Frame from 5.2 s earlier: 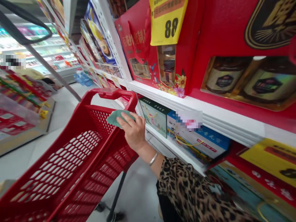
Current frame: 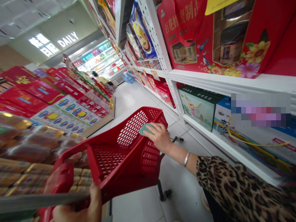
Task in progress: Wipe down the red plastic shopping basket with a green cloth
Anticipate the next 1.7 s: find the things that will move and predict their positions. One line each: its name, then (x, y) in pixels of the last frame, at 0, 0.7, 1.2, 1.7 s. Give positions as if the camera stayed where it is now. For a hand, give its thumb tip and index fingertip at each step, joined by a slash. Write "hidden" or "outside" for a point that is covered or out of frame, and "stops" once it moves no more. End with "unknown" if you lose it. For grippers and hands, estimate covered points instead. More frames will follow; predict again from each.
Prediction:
green cloth: (146, 129) (152, 125) (144, 137) (154, 124)
right hand: (148, 135)/(142, 133) (155, 131)/(149, 127) (151, 138)/(146, 137) (160, 129)/(155, 122)

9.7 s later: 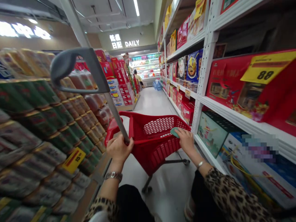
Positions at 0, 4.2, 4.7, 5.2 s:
red plastic shopping basket cart: (150, 139) hidden hidden (161, 149)
green cloth: (175, 132) (181, 149) (182, 149) (157, 156)
right hand: (181, 137)/(173, 131) (190, 158)/(181, 148) (188, 160)/(181, 147) (162, 165)/(154, 158)

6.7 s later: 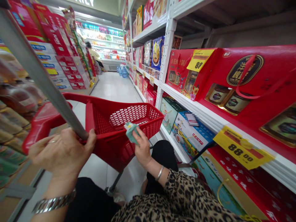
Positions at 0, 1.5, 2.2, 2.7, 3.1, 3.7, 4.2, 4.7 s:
red plastic shopping basket cart: (118, 129) hidden hidden (116, 130) (113, 136) (110, 131) (110, 134) (111, 137)
green cloth: (131, 132) (151, 120) (111, 137) (155, 121) (150, 124) (111, 138) (135, 129) (158, 120)
right hand: (136, 140)/(131, 131) (155, 127)/(149, 119) (119, 142)/(108, 140) (159, 129)/(153, 120) (154, 131)/(148, 123) (123, 144)/(108, 138) (145, 136)/(134, 129) (163, 124)/(157, 118)

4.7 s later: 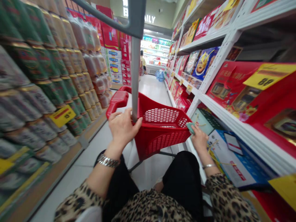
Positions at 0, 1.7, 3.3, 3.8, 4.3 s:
red plastic shopping basket cart: (155, 126) (157, 120) hidden hidden hidden
green cloth: (190, 128) (182, 125) (163, 118) (183, 123) (153, 122)
left hand: (141, 116)/(133, 113) (142, 101)/(136, 100) unknown
right hand: (195, 133)/(190, 125) (186, 132)/(180, 124) (167, 124)/(161, 117) (188, 131)/(182, 122) (156, 130)/(150, 122)

